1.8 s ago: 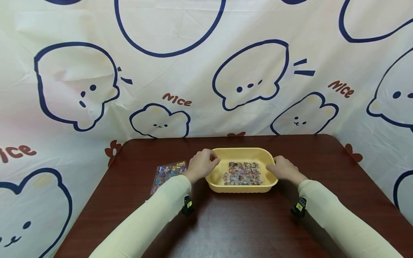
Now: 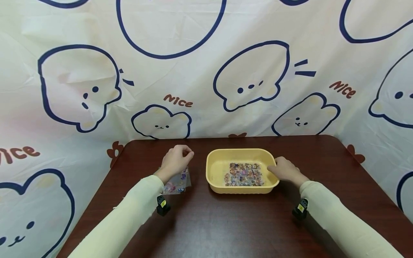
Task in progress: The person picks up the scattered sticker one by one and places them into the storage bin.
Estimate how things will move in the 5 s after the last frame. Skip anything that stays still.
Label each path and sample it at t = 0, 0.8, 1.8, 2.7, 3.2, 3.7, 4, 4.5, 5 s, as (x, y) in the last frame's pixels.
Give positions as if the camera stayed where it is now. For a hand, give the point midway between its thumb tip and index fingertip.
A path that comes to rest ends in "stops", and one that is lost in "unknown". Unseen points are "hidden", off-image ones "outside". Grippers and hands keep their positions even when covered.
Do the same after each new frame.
clear sticker sheet with colorful border: (176, 183) (176, 183) (176, 183) (174, 177) (173, 177) (173, 176) (174, 176) stops
left hand: (189, 154) (177, 159) (166, 171) (162, 173) (160, 174) (161, 173) (160, 175) (162, 172) (160, 170)

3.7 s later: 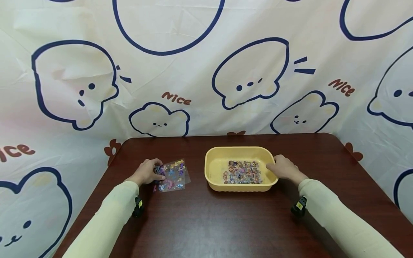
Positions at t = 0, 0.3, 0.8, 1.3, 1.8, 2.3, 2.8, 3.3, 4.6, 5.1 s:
clear sticker sheet with colorful border: (170, 176) (171, 175) (171, 173) (172, 172) (174, 173) (175, 169) (177, 167) (179, 163) (182, 157) (189, 158)
left hand: (159, 171) (158, 173) (161, 170) (158, 169) (155, 171) (156, 171) (157, 169) (158, 164) (160, 161) (167, 163)

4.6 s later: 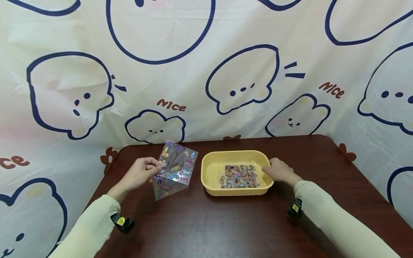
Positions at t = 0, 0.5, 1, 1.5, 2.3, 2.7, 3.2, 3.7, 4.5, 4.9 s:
clear sticker sheet with colorful border: (177, 163) (184, 163) (190, 163) (198, 164) (209, 167) (216, 169) (222, 172) (225, 175) (239, 177) (239, 177)
left hand: (157, 168) (163, 169) (170, 171) (180, 171) (194, 172) (199, 173) (206, 176) (209, 177) (203, 176) (200, 175)

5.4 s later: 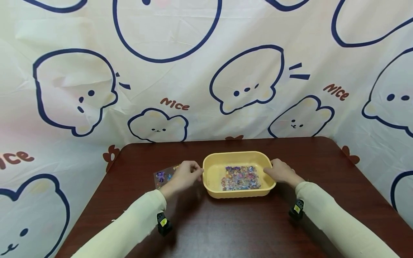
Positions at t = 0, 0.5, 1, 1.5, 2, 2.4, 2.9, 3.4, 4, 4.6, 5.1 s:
clear sticker sheet with purple, blue and yellow figures: (167, 177) (167, 177) (167, 177) (167, 177) (167, 177) (167, 177) (167, 177) (176, 178) stops
left hand: (198, 172) (196, 172) (188, 169) (177, 166) (170, 166) (165, 168) (162, 170) (158, 174) (158, 175) (158, 177) (155, 177)

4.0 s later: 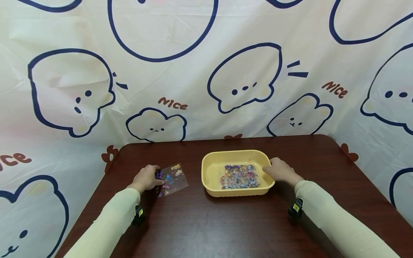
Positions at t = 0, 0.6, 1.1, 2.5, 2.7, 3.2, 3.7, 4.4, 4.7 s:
clear sticker sheet with purple, blue and yellow figures: (170, 180) (171, 179) (171, 179) (174, 175) (172, 171) (174, 169) (176, 162) (179, 158) (183, 155)
left hand: (157, 175) (157, 177) (154, 177) (156, 175) (155, 173) (156, 171) (156, 165) (158, 160) (162, 159)

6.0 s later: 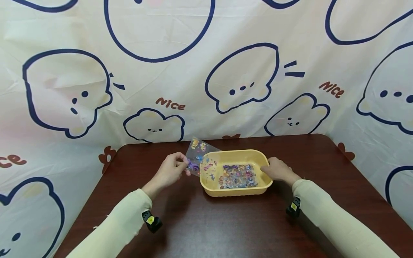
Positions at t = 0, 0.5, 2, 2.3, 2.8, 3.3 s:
clear sticker sheet with purple, blue and yellow figures: (203, 158) (212, 162) (224, 172) (224, 172) (229, 177) (229, 177)
left hand: (184, 163) (195, 166) (205, 174) (204, 173) (202, 174) (202, 170)

